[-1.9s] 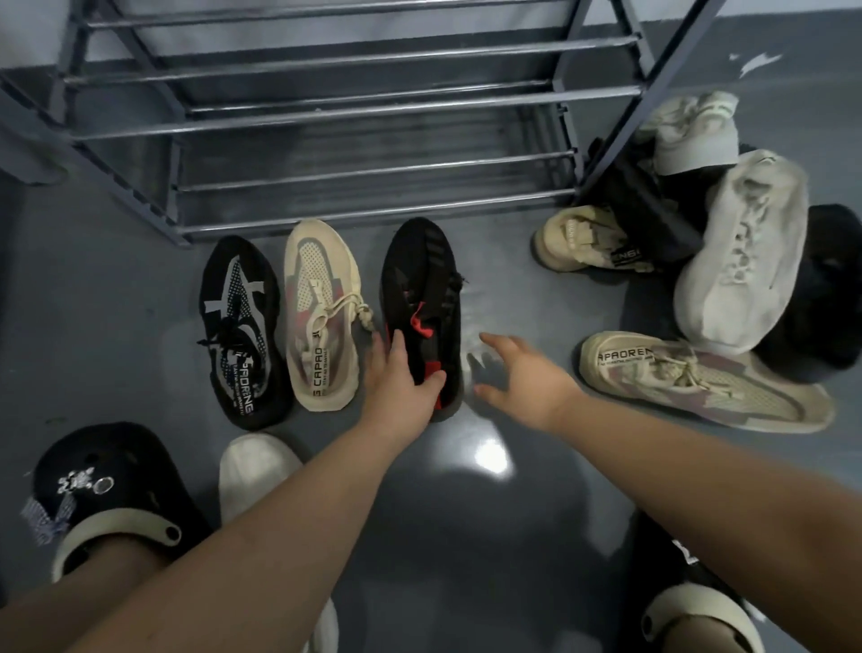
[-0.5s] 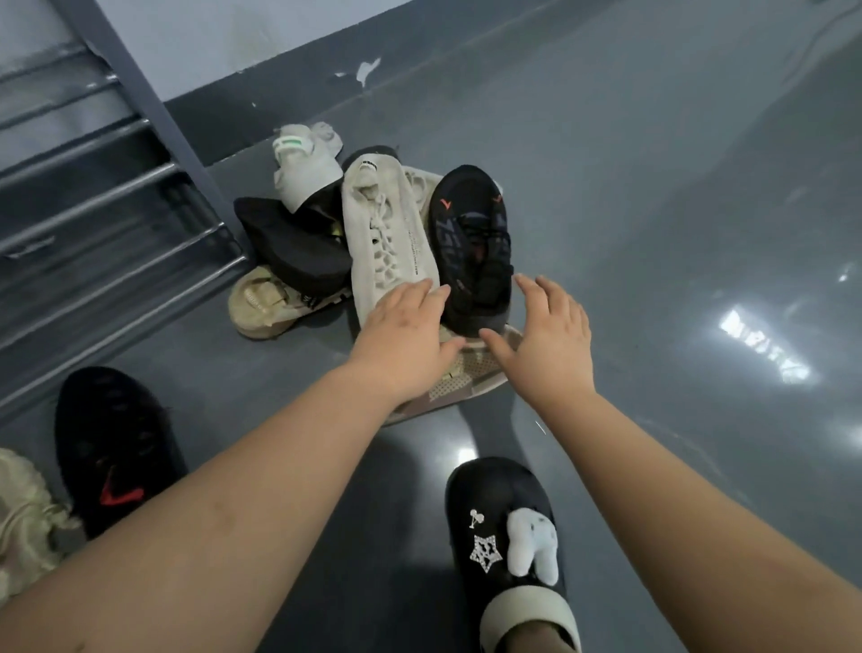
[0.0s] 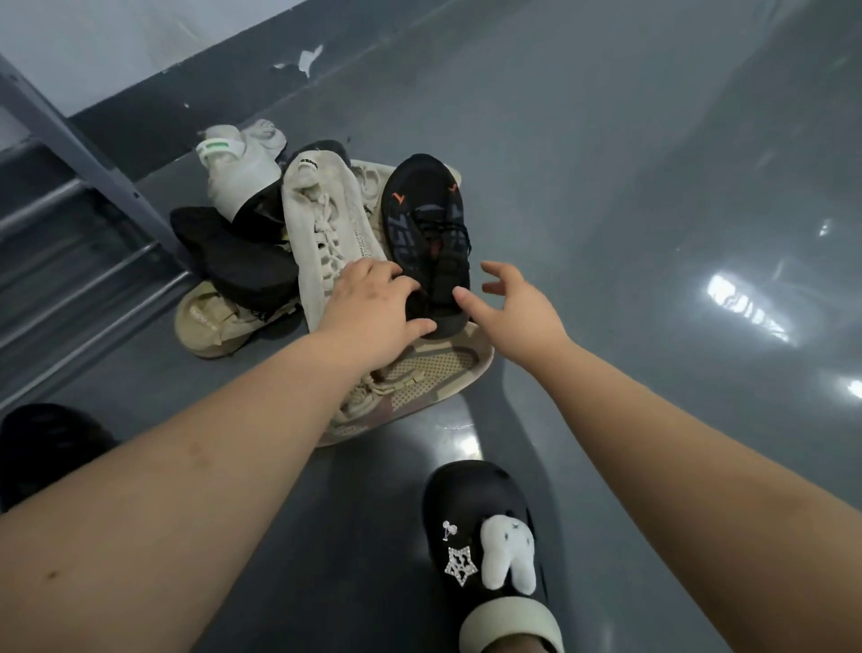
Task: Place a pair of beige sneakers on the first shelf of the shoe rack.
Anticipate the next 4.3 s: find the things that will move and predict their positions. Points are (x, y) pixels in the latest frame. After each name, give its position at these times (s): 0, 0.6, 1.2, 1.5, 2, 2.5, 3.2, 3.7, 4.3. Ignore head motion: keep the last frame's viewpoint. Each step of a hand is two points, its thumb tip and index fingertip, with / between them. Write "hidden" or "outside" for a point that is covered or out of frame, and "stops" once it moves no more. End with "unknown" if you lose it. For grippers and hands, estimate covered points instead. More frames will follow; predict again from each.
black sneaker with orange marks: (427, 242) (434, 250) (336, 257) (71, 500) outside outside outside outside outside
left hand: (437, 313)/(417, 273) (445, 309)/(412, 253) (362, 384)/(284, 273) outside/(22, 497) outside outside outside outside outside
right hand: (455, 287)/(483, 259) (457, 282)/(458, 301) (379, 329)/(368, 336) (115, 545)/(145, 536) outside outside outside outside outside/(245, 652)

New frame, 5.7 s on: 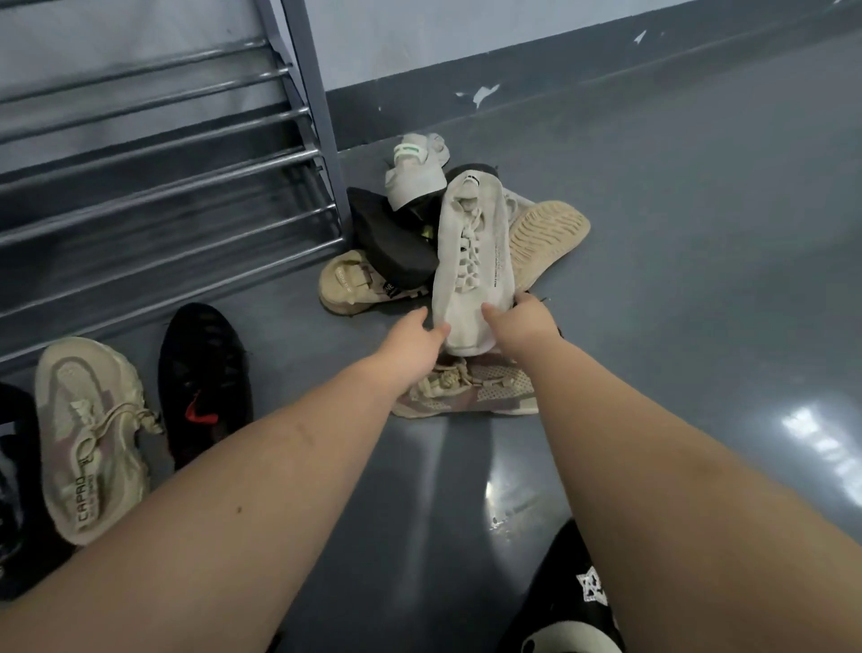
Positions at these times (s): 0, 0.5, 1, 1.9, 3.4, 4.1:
white sneaker with black tongue label: (473, 263) (477, 294) (228, 543) outside (225, 428) (298, 356)
left hand: (449, 323)/(424, 309) (440, 370)/(434, 336) outside outside (120, 438)/(167, 413) (254, 373)/(250, 365)
right hand: (486, 301)/(512, 299) (498, 355)/(496, 345) (306, 580)/(261, 543) outside/(97, 565) (204, 411)/(214, 416) (299, 341)/(296, 333)

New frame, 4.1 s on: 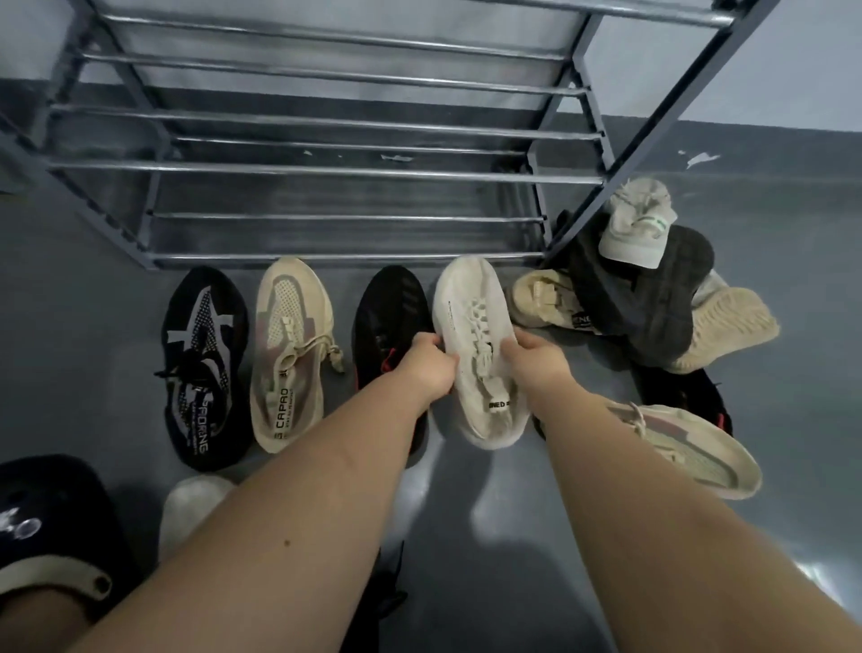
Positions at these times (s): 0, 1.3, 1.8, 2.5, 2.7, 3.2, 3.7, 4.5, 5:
beige sneaker with pink and gray trim: (673, 444) (673, 444) (642, 452) (535, 495) (504, 541) outside outside (453, 631) (361, 623)
left hand: (457, 356)/(442, 344) (569, 419)/(557, 371) (588, 409)/(549, 381) (472, 507)/(465, 484) (440, 575)/(439, 551) outside outside (433, 606)/(435, 598) (355, 594)/(372, 568)
right hand: (506, 342)/(495, 332) (662, 431)/(713, 413) (736, 445)/(739, 452) (648, 400)/(667, 403) (546, 482)/(525, 491) (493, 628)/(472, 632) (497, 611)/(479, 609) (478, 576)/(467, 577) (396, 556)/(385, 564)

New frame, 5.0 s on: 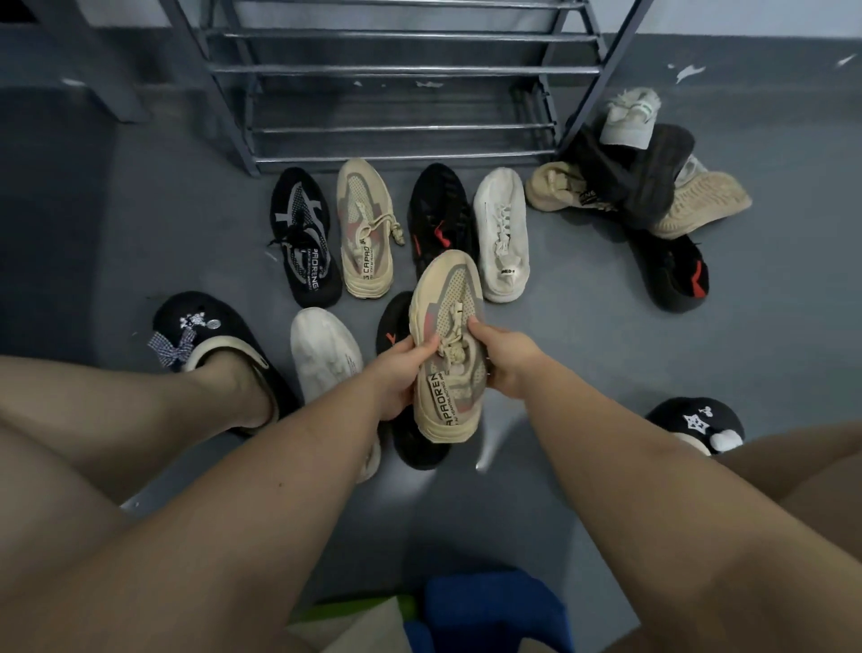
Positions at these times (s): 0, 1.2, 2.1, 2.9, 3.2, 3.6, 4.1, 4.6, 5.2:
beige sneaker with pink and gray trim: (447, 346) (311, 228) (299, 227) (434, 34) outside outside outside outside outside
beige sneaker with pink and gray trim: (365, 228) (366, 227) (362, 222) (556, 33) outside outside outside outside outside
left hand: (440, 338)/(447, 337) (294, 218)/(284, 222) (316, 255)/(313, 272) (465, 60)/(467, 91) outside/(467, 7) outside outside outside outside
right hand: (464, 321)/(456, 332) (368, 246)/(380, 267) (346, 257)/(357, 262) (559, 42)/(548, 72) outside outside outside outside outside

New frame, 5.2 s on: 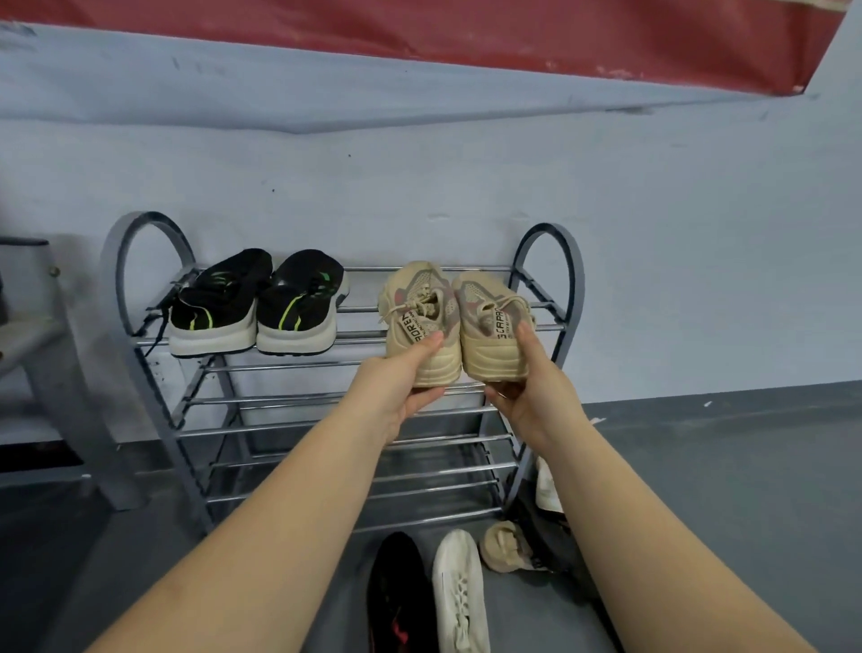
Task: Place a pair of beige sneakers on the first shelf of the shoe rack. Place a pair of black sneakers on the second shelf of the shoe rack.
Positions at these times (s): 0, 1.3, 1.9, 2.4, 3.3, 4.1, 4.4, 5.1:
beige sneaker with pink and gray trim: (422, 323) (422, 294) (423, 301) (423, 301) hidden hidden hidden hidden
beige sneaker with pink and gray trim: (492, 324) (478, 292) (483, 299) (483, 299) hidden hidden hidden hidden
white sneaker with green tongue label: (548, 487) (548, 487) (548, 487) (548, 487) (548, 487) (563, 478) (564, 490) (482, 640)
left hand: (445, 333)/(434, 345) (442, 315)/(403, 304) (482, 423)/(457, 347) (589, 619)/(566, 527) (558, 548)/(542, 505) (558, 480)/(537, 490) (558, 487)/(547, 495) outside
right hand: (517, 321)/(496, 337) (469, 309)/(496, 298) (496, 413)/(526, 349) (615, 618)/(635, 540) (596, 578)/(616, 548) (572, 491)/(574, 500) (572, 486)/(573, 502) outside

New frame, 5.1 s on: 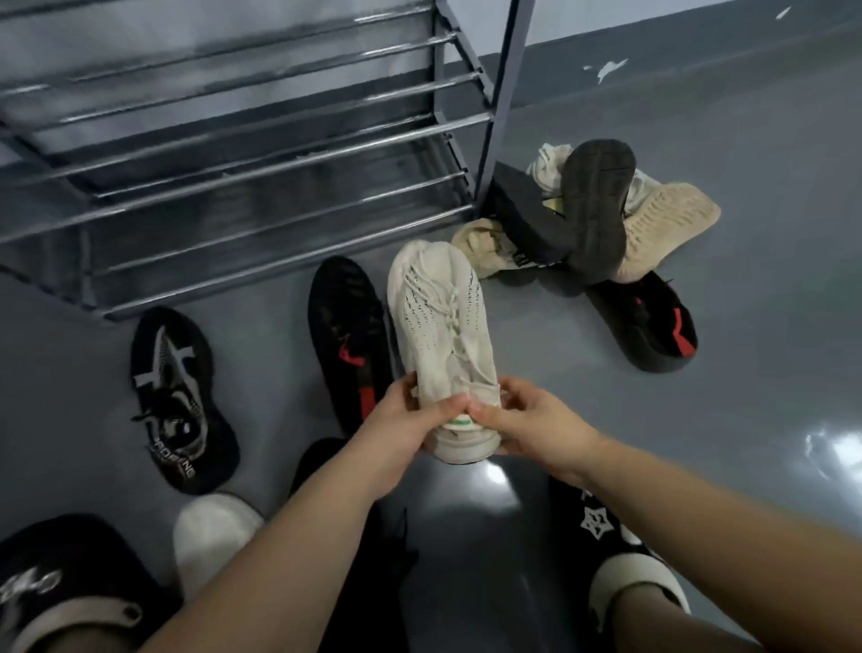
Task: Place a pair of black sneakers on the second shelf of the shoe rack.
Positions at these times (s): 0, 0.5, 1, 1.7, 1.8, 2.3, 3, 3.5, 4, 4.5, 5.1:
white sneaker with green tongue label: (447, 350) (357, 353) (354, 360) (62, 484) (35, 557) outside (235, 553) (240, 407) (242, 374) stops
left hand: (482, 397)/(446, 371) (367, 401)/(355, 378) (361, 411)/(349, 388) (36, 587)/(115, 512) outside/(95, 586) outside (243, 629)/(263, 575) (237, 447)/(248, 426) (243, 404)/(250, 394) (246, 463)/(227, 416) (495, 410)/(479, 328)
right hand: (457, 406)/(463, 387) (374, 406)/(385, 383) (377, 382)/(385, 384) outside/(66, 630) outside outside outside/(242, 595) (231, 460)/(254, 438) (240, 418)/(259, 400) (281, 481)/(314, 412) (554, 399)/(566, 317)

